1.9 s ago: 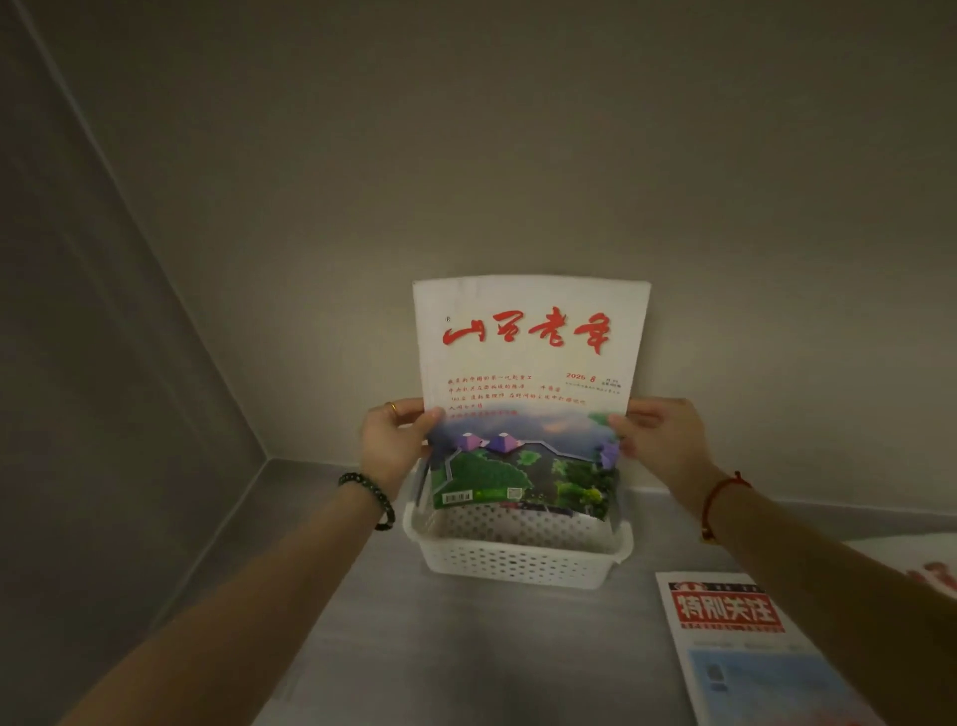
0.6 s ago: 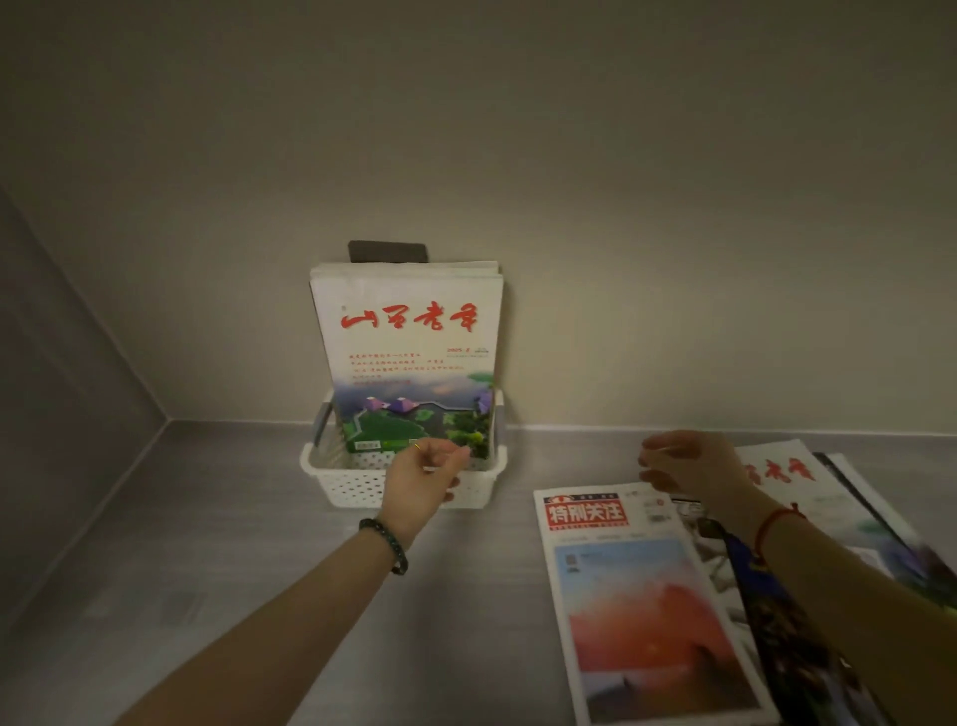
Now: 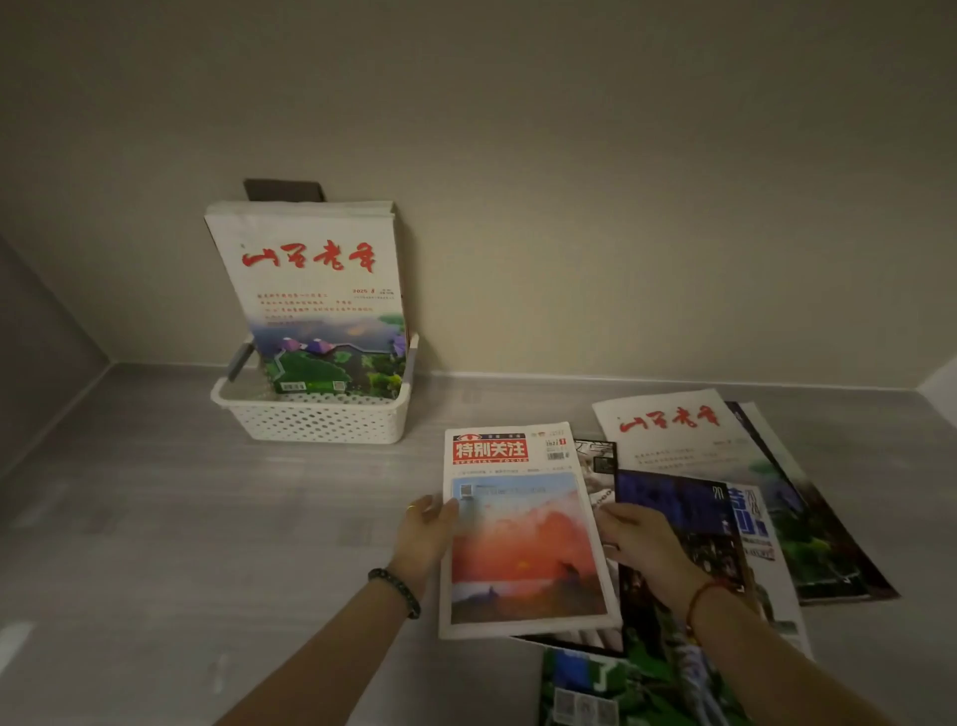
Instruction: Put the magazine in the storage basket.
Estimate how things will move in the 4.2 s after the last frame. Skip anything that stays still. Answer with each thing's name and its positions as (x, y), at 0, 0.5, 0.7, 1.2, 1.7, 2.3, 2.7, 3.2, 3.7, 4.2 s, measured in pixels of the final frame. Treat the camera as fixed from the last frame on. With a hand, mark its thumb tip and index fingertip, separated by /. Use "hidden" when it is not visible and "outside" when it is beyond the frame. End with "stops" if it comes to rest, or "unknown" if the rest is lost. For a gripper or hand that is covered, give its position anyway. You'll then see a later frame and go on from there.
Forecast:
Special Focus magazine with red sunset cover: (522, 525) (525, 507) (501, 441) (347, 271) (338, 315) (330, 325) (317, 326) stops
magazine with girl and reaching hands cover: (598, 479) (598, 479) (598, 479) (598, 479) (598, 479) (598, 479) (598, 479) (598, 479) (543, 548) (523, 491)
left hand: (455, 500)/(456, 501) (477, 486)/(483, 456) (435, 425)/(441, 396) (218, 261)/(237, 258) (250, 315)/(244, 317) (265, 328)/(245, 334) (315, 362)/(300, 371) (473, 467)/(480, 486) (479, 522)/(486, 533) (458, 467)/(461, 458)
right hand: (596, 514)/(588, 517) (587, 504)/(583, 499) (555, 443)/(541, 441) (393, 274)/(387, 269) (373, 303)/(372, 307) (395, 328)/(392, 327) (491, 364)/(489, 366) (626, 504)/(623, 514) (619, 546)/(611, 552) (582, 507)/(592, 502)

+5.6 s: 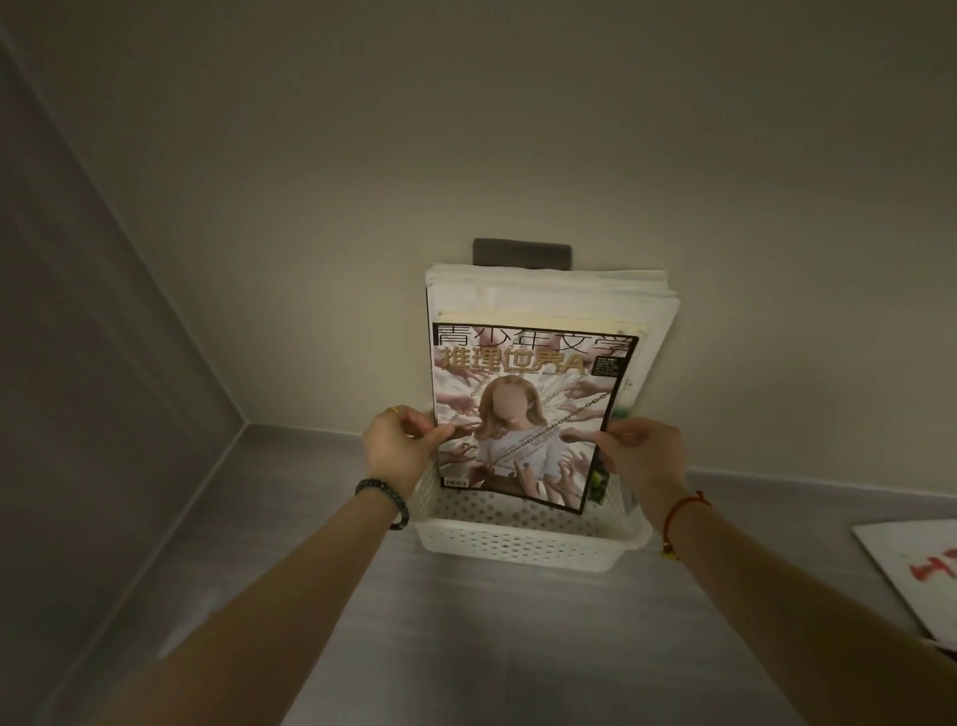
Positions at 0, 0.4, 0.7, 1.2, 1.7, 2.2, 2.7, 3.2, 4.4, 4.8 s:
NBA magazine with green court cover: outside outside outside outside outside outside (661, 362) (534, 407) (542, 421) (542, 421)
left hand: (451, 424)/(433, 430) (514, 469)/(499, 476) (716, 599)/(701, 600) outside outside (939, 682)/(942, 633) (514, 349)/(516, 342) (436, 389)/(424, 379) (705, 560)/(703, 565) outside
right hand: (589, 432)/(597, 430) (724, 523)/(723, 510) outside outside outside outside (779, 359)/(800, 355) (623, 399)/(635, 391) outside outside

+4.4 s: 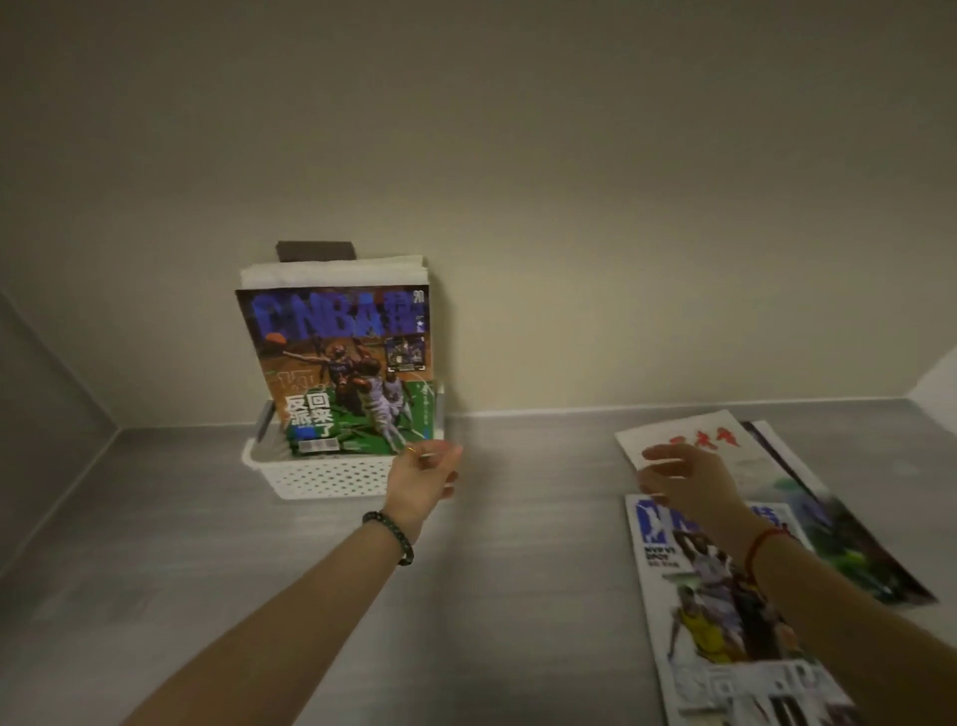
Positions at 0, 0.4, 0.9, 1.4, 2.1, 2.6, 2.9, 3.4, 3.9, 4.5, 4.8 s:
white NBA magazine with four players: (733, 621) (763, 634) (772, 653) (657, 494) (348, 328) (363, 384) (364, 383) (336, 378) stops
white magazine with green landscape cover: (740, 472) (740, 472) (740, 472) (740, 472) (740, 472) (740, 472) (740, 472) (740, 472) (725, 523) (725, 523) (714, 485)
left hand: (460, 449)/(456, 451) (649, 555)/(643, 562) (692, 633)/(673, 595) (569, 482)/(577, 472) (254, 334)/(255, 323) (280, 380)/(268, 377) (279, 378)/(242, 378) (428, 413)/(418, 416) (661, 482)/(665, 492) (701, 498)/(692, 496) (683, 459)/(675, 442)
right hand: (639, 475)/(641, 459) (813, 587)/(813, 569) (831, 643)/(844, 632) (730, 472)/(723, 471) (424, 322)/(425, 317) (420, 367)/(426, 361) (428, 369)/(437, 362) (591, 423)/(594, 411) (808, 497)/(800, 485) (813, 545)/(811, 510) (794, 485)/(795, 465)

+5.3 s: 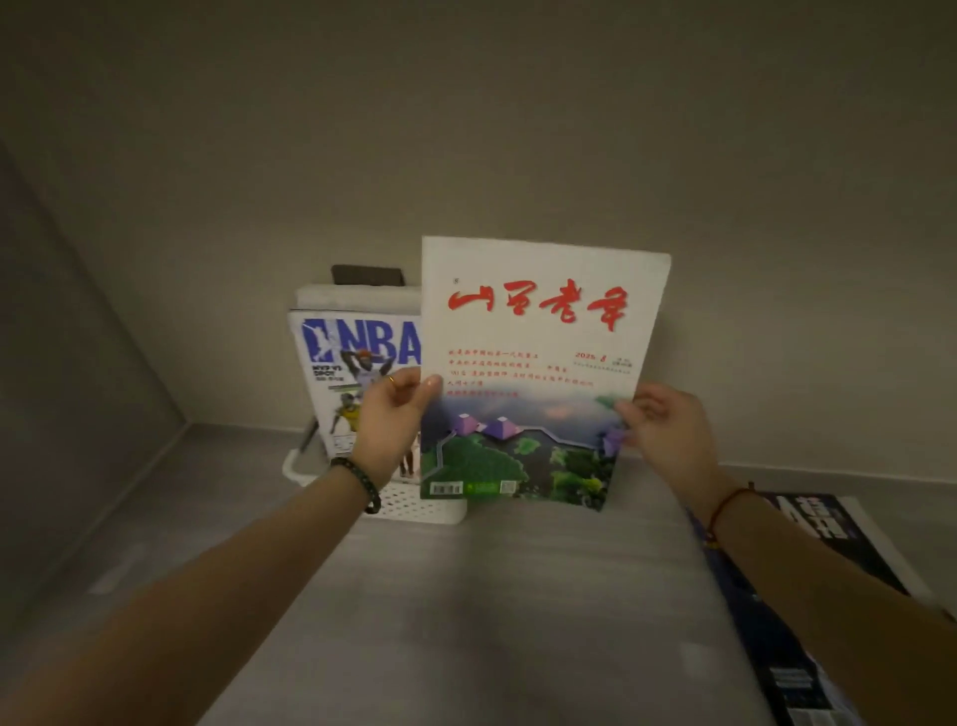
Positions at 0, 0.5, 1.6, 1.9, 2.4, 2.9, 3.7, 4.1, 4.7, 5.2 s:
white magazine with green landscape cover: (531, 377) (381, 371) (375, 396) (375, 396) (375, 396) (375, 396) (375, 396) (375, 396) hidden hidden
dark blue NBA magazine with Wolves player: (808, 599) (808, 599) (808, 599) (808, 599) (829, 622) (825, 614) (501, 383) (386, 364) (400, 410) (397, 409)
left hand: (438, 380)/(448, 386) (297, 378)/(299, 373) (411, 435)/(402, 444) (568, 485)/(563, 488) (741, 575)/(743, 584) (757, 581)/(747, 562) (402, 387)/(410, 364) (293, 376)/(299, 359) (321, 403)/(304, 386) (324, 341)/(323, 336)
right hand: (617, 405)/(613, 404) (459, 386)/(453, 386) (570, 462)/(573, 453) (742, 542)/(743, 540) (896, 642)/(907, 627) (895, 647)/(898, 627) (585, 414)/(590, 417) (456, 381)/(461, 375) (459, 408)/(466, 403) (418, 366)/(453, 344)

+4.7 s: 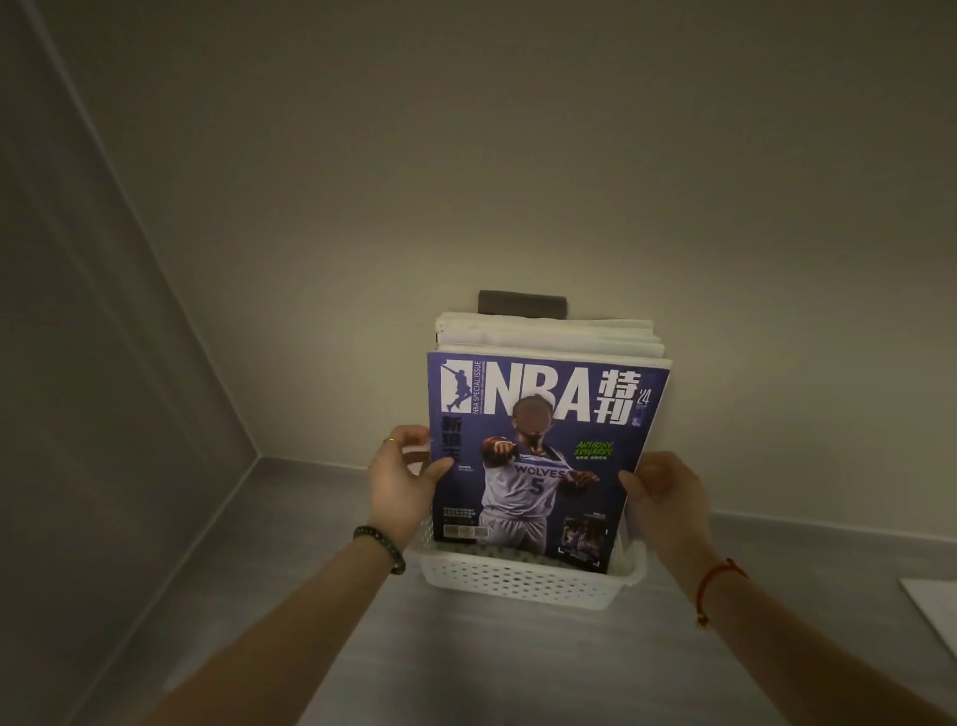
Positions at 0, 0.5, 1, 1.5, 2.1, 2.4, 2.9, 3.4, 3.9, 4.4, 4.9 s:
dark blue NBA magazine with Wolves player: (534, 464) (534, 464) (515, 457) (515, 457) (515, 457) (515, 457) (515, 457) (515, 457) hidden hidden hidden
white magazine with autumn forest cover: (935, 611) (935, 611) (935, 611) (935, 611) outside outside (875, 542) (556, 385) (532, 445) (540, 462) (536, 464)
left hand: (450, 458)/(429, 435) (464, 384)/(452, 374) (454, 444)/(420, 434) (782, 589)/(770, 575) outside outside (864, 559)/(866, 531) (464, 412)/(465, 398) (442, 453)/(431, 449) (467, 412)/(454, 392) (451, 522)/(371, 508)
right hand: (622, 471)/(632, 465) (579, 419)/(620, 391) (661, 504)/(682, 442) outside outside outside outside (706, 449)/(698, 439) (626, 475)/(622, 470) (578, 446)/(612, 411) (581, 465)/(613, 418)

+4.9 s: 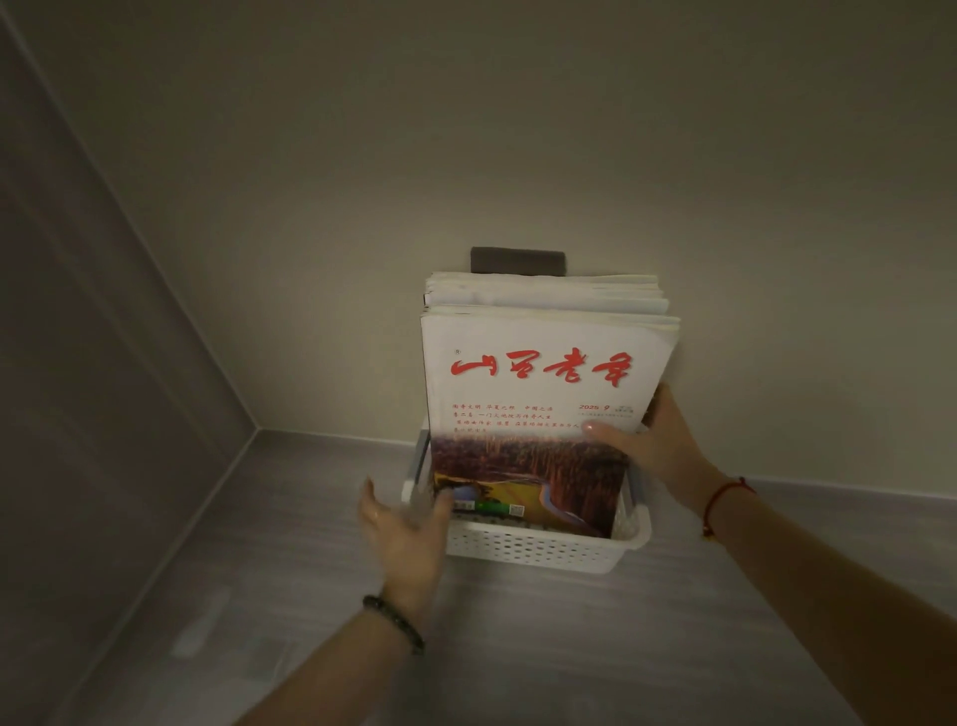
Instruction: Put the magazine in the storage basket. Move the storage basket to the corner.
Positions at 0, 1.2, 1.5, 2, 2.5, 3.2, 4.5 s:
white magazine with autumn forest cover: (538, 431) (580, 516) (805, 597) outside hidden hidden hidden
white perforated storage basket: (526, 543) (576, 642) outside outside outside hidden hidden
left hand: (450, 489)/(369, 477) (566, 623)/(536, 597) (791, 721)/(783, 694) outside outside unknown
right hand: (583, 430)/(617, 381) (680, 543)/(711, 482) outside unknown

